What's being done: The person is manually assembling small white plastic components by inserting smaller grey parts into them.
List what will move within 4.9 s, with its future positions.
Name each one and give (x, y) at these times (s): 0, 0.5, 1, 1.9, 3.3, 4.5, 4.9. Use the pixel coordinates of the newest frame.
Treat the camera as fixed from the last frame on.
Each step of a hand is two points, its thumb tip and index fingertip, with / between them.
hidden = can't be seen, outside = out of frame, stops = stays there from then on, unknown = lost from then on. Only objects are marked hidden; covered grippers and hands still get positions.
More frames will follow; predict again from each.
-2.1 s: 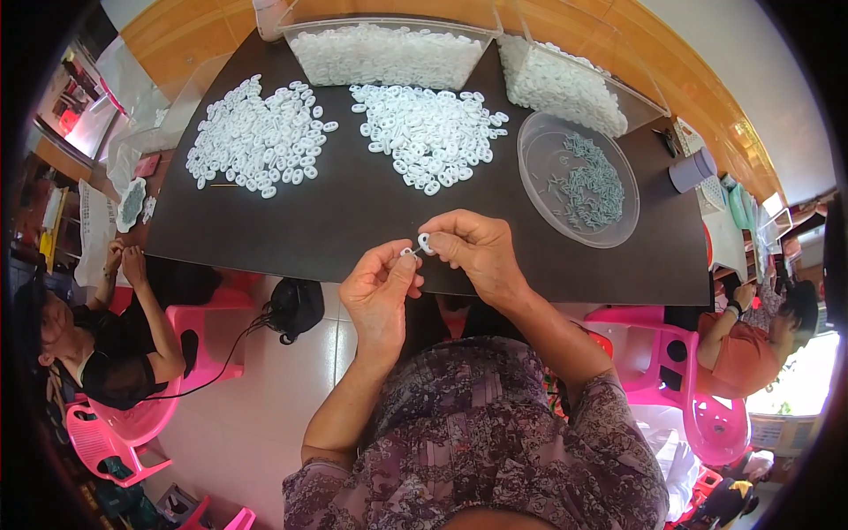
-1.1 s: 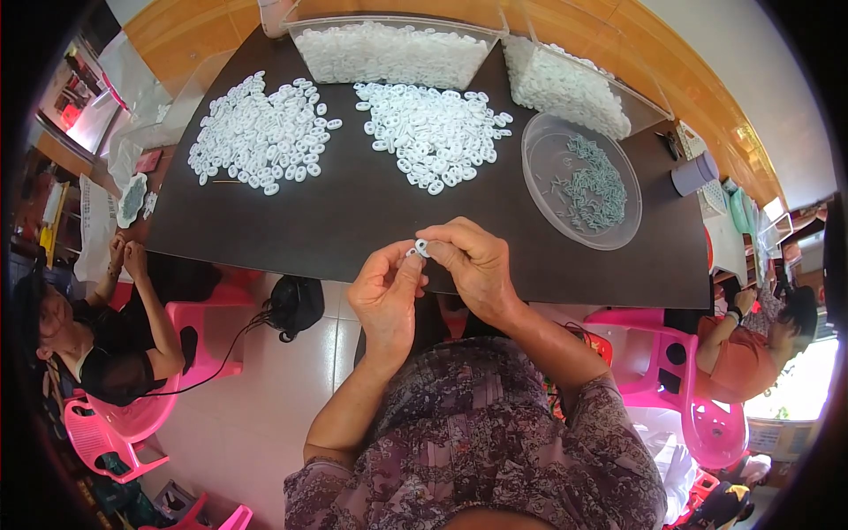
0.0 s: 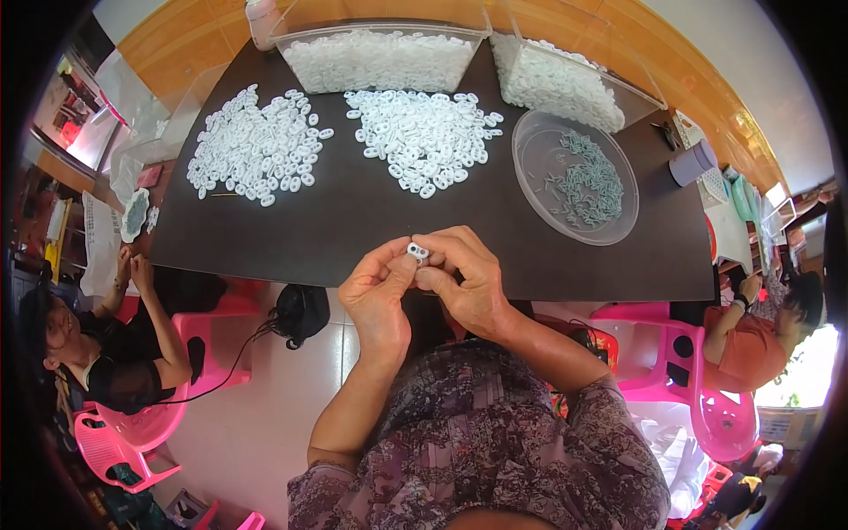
white oval plastic cord-lock shell: (417, 250) (418, 254) (419, 253) (417, 258) (415, 261) (416, 268) (467, 240)
white plastic cord-lock insert: (421, 261) (417, 265) (415, 265) (416, 263) (416, 267) (416, 271) (466, 241)
left hand: (410, 255)/(407, 239) (402, 262)/(399, 246) (403, 265)/(398, 248) (402, 261)/(404, 246) (409, 271)/(407, 248) (406, 278)/(405, 262) (404, 238)/(406, 221)
right hand: (427, 269)/(419, 241) (429, 263)/(423, 242) (432, 260)/(426, 244) (426, 267)/(423, 245) (421, 273)/(423, 247) (421, 270)/(421, 253) (474, 247)/(474, 226)

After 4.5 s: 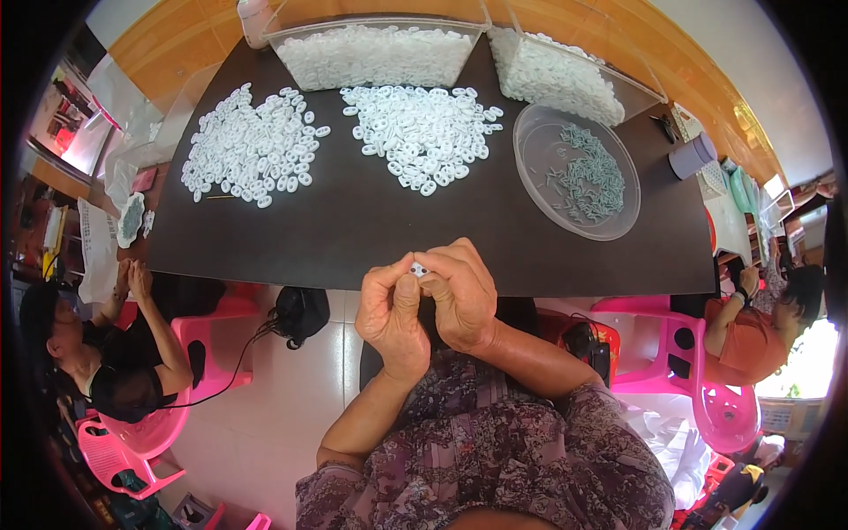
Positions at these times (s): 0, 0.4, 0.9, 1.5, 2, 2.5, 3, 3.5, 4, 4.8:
white oval plastic cord-lock shell: (419, 269) (470, 239) (576, 89) hidden hidden hidden hidden hidden hidden hidden
white plastic cord-lock insert: (419, 272) (469, 240) (576, 91) hidden hidden hidden hidden hidden hidden hidden
white plastic cord-lock insert: hidden hidden hidden hidden hidden hidden (409, 246) (408, 249) (410, 266) (400, 266)
left hand: (409, 279)/(407, 262) (405, 238)/(407, 221) (392, 200)/(400, 191) (387, 201)/(390, 193) (385, 201)/(384, 190) (392, 225)/(382, 220) (404, 242)/(407, 236) (414, 255)/(414, 233) (412, 269)/(416, 255) (400, 267)/(401, 256)
right hand: (424, 270)/(424, 253) (478, 246)/(477, 224) (580, 97)/(582, 79) (572, 58)/(571, 52) (531, 169)/(535, 168) (544, 166)/(547, 165) (454, 237)/(448, 231) (427, 256)/(422, 250) (426, 262)/(422, 253) (421, 272)/(420, 257)

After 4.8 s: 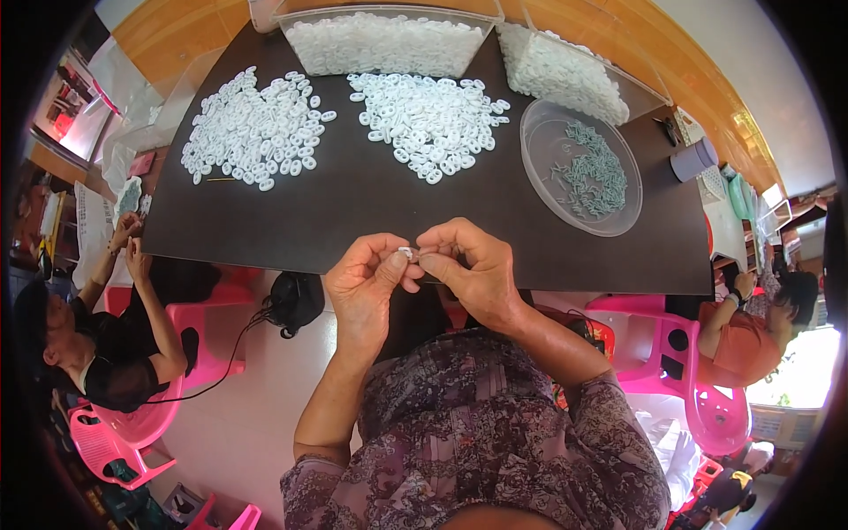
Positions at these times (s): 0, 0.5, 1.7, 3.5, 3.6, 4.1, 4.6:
white plastic cord-lock insert: (404, 252) (409, 253) (404, 251) (400, 235) stops
small grey spring: (415, 252) (417, 255) hidden (410, 235) stops
white oval plastic cord-lock shell: hidden hidden hidden (443, 187) (443, 194) (455, 211) (441, 226)
left hand: (404, 253)/(405, 242) (408, 253)/(408, 248) (404, 253)/(407, 251) (398, 234)/(400, 232) (397, 234)/(399, 232) (396, 234)/(398, 232) (397, 237)/(400, 225)
right hand: (425, 259)/(425, 244) (425, 256)/(426, 242) (423, 251)/(422, 248) (454, 194)/(450, 187) (460, 200)/(450, 193) (459, 215)/(455, 204) (447, 227)/(443, 217)

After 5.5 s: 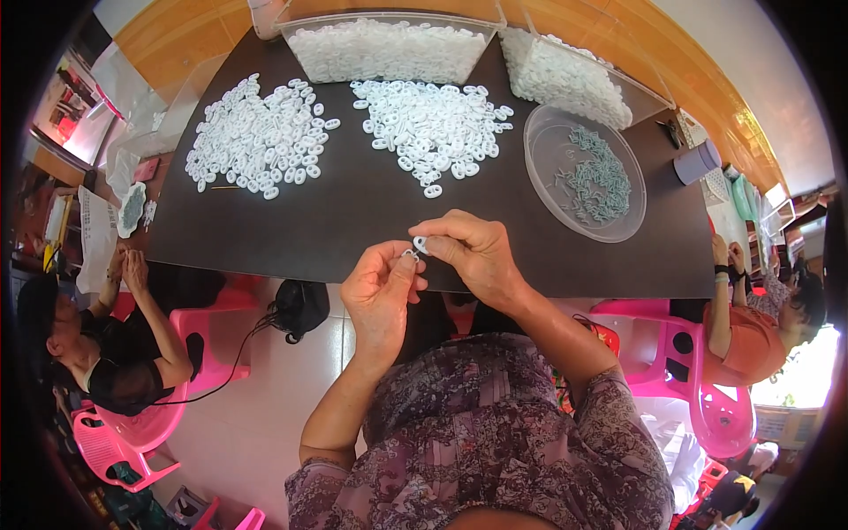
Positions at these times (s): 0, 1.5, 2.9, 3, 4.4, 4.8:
white plastic cord-lock insert: (409, 254) (414, 263) (416, 269) (416, 269) (415, 273) (413, 275)
white oval plastic cord-lock shell: (420, 244) (414, 255) (418, 261) (417, 261) (415, 268) (413, 269)
left hand: (410, 256)/(412, 246) (403, 259)/(405, 244) (409, 265)/(410, 249) (409, 265)/(410, 250) (402, 270)/(406, 258) (398, 273)/(404, 260)
right hand: (431, 245)/(417, 234) (422, 267)/(419, 243) (421, 275)/(418, 250) (421, 275)/(419, 250) (418, 279)/(420, 263) (413, 283)/(419, 261)

